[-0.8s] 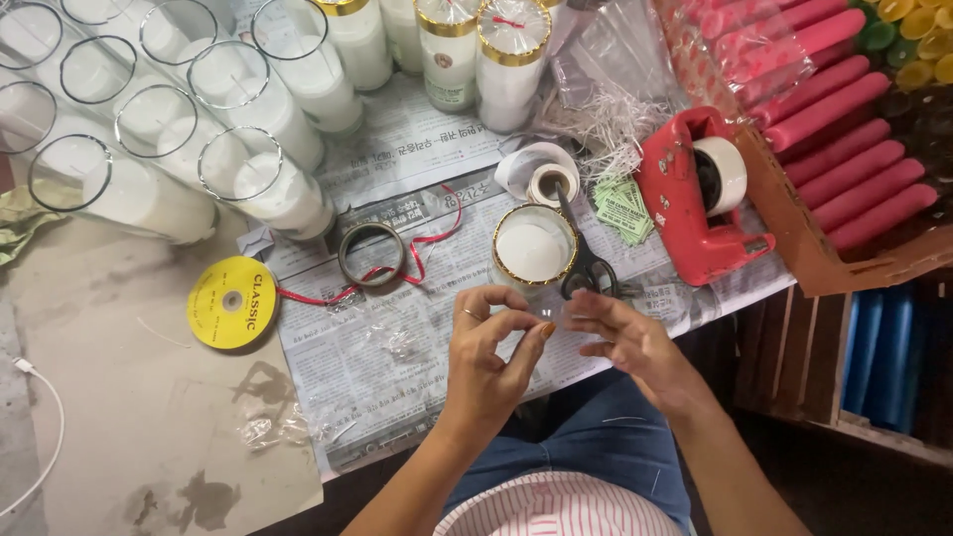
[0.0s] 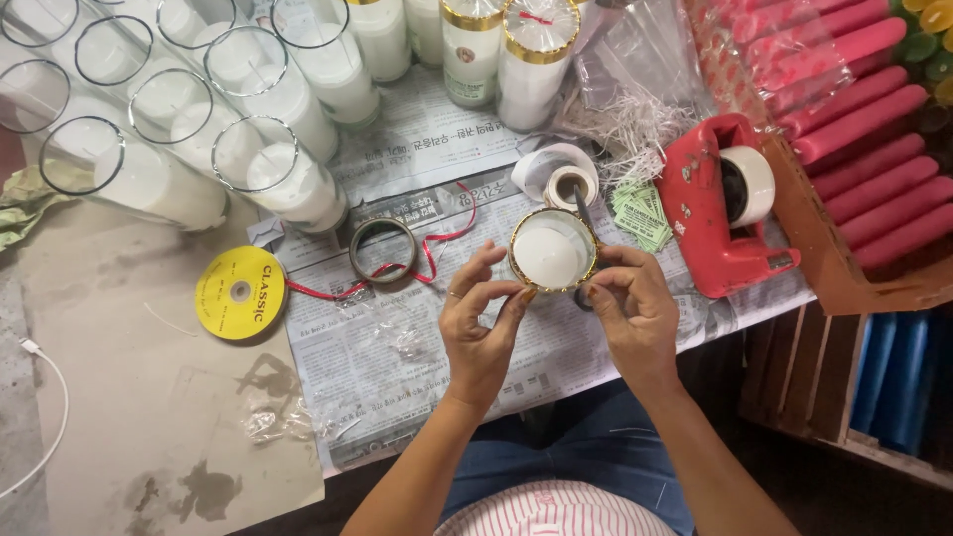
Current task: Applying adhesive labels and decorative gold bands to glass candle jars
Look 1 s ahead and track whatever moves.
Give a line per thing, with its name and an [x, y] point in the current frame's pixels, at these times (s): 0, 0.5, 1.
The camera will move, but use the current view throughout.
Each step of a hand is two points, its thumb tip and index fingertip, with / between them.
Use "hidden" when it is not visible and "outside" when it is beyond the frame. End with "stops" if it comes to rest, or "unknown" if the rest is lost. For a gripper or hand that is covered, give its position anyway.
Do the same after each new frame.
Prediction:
left hand: [529, 287]/[523, 288] [502, 267]/[504, 266] [539, 271]/[540, 281]
right hand: [591, 282]/[593, 280] [607, 270]/[608, 267] [560, 273]/[567, 282]

